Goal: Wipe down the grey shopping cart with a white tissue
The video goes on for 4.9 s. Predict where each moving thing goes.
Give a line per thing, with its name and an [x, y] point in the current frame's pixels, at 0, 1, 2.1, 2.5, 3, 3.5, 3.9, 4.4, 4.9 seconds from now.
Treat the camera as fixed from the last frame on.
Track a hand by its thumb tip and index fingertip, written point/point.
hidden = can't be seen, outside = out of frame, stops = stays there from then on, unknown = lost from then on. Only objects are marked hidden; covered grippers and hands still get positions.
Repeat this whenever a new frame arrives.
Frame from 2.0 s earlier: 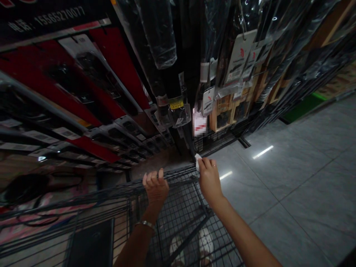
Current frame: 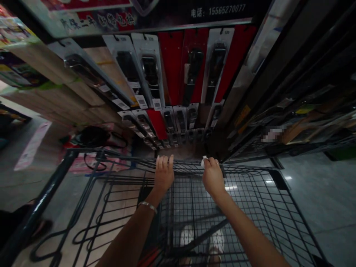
white tissue: [204, 160] [199, 164] [189, 164] [191, 161] [228, 163] [256, 165] [261, 166] [273, 176] [258, 174]
left hand: [170, 168]/[172, 156] [170, 170]/[176, 158] [171, 169]/[175, 157] [171, 166]/[174, 155] [171, 163]/[171, 152] [172, 163]/[169, 151] [175, 163]/[169, 150] [189, 164]/[185, 151] [231, 164]/[229, 160]
right hand: [208, 169]/[202, 163] [205, 171]/[199, 161] [194, 169]/[188, 160] [198, 169]/[189, 158] [236, 171]/[226, 159] [264, 172]/[254, 162] [268, 175]/[259, 160] [273, 180]/[267, 172] [259, 172]/[254, 173]

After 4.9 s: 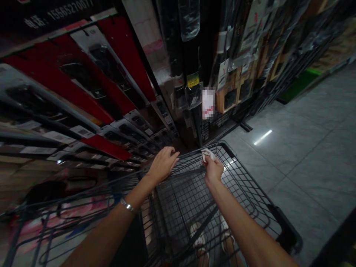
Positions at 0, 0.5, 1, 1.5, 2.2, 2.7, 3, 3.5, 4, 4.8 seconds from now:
white tissue: [208, 154] [210, 151] [201, 155] [203, 151] [198, 157] [195, 156] [190, 159] [187, 166] [186, 165] [184, 165]
left hand: [178, 158]/[179, 154] [185, 155]/[177, 162] [183, 155]/[174, 162] [184, 154]/[182, 158] [190, 152]/[187, 156] [190, 151]/[186, 156] [190, 151]/[187, 156] [192, 151]/[187, 156] [191, 150]/[187, 153] [186, 148]/[188, 146]
right hand: [207, 153]/[206, 155] [206, 149]/[209, 148] [205, 149]/[204, 150] [199, 149]/[200, 150] [198, 154]/[198, 157] [196, 153]/[195, 154] [188, 156]/[191, 157] [192, 158]/[191, 158] unknown

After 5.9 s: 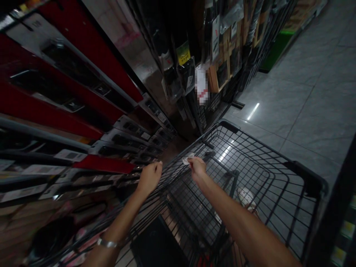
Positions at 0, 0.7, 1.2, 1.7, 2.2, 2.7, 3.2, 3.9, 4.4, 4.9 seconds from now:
white tissue: [187, 159] [183, 161] [192, 161] [190, 165] [175, 167] [171, 169] [176, 170] [190, 167] [187, 168] [183, 170]
right hand: [192, 153]/[191, 154] [183, 157]/[186, 158] [194, 155]/[195, 156] [192, 156]/[192, 156] [174, 163]/[178, 163] [170, 168]/[175, 165] [175, 167]/[178, 167] [193, 160]/[193, 161] unknown

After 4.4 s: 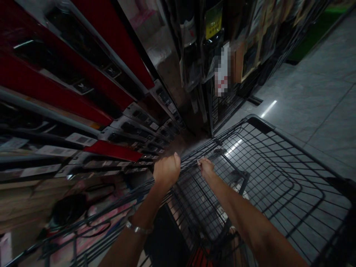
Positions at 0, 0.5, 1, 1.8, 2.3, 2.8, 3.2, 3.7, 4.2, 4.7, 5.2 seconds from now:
white tissue: [194, 163] [191, 165] [176, 170] [192, 165] [196, 165] [190, 168] [185, 170] [174, 173] [179, 177] [192, 171] [191, 167]
left hand: [175, 154]/[173, 165] [170, 160]/[173, 168] [165, 170]/[170, 168] [167, 169]/[173, 169] [167, 169]/[173, 171] [167, 169]/[172, 171] [168, 169]/[173, 170] [169, 170]/[174, 169] [179, 167]/[183, 168] [190, 164]/[193, 164] [159, 181]/[159, 182]

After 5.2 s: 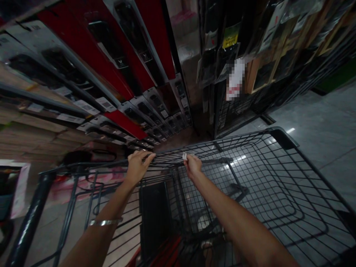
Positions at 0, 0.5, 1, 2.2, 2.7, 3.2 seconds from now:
white tissue: [185, 156] [184, 157] [186, 161] [179, 160] [190, 164] [182, 165]
right hand: [188, 151]/[187, 152] [187, 151]/[186, 152] [187, 154]/[187, 155] [183, 155]/[183, 155] [194, 157]/[195, 158] [187, 156]/[187, 156]

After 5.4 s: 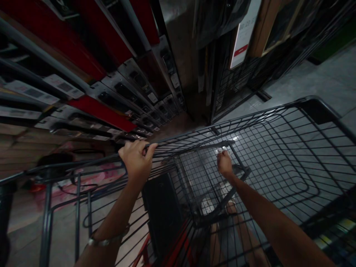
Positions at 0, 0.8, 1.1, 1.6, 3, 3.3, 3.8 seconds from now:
white tissue: [220, 151] [220, 167] [229, 150] [214, 156] [195, 184] [203, 196] [195, 165]
left hand: [153, 143]/[151, 151] [210, 188]/[211, 177] [211, 183]/[208, 171] [210, 182]/[205, 169] [197, 193]/[195, 182] stops
right hand: [214, 155]/[217, 153] [216, 173]/[217, 170] [231, 155]/[227, 155] [216, 162]/[212, 162] [198, 182]/[195, 183] [206, 196]/[204, 198] [196, 171]/[195, 169]

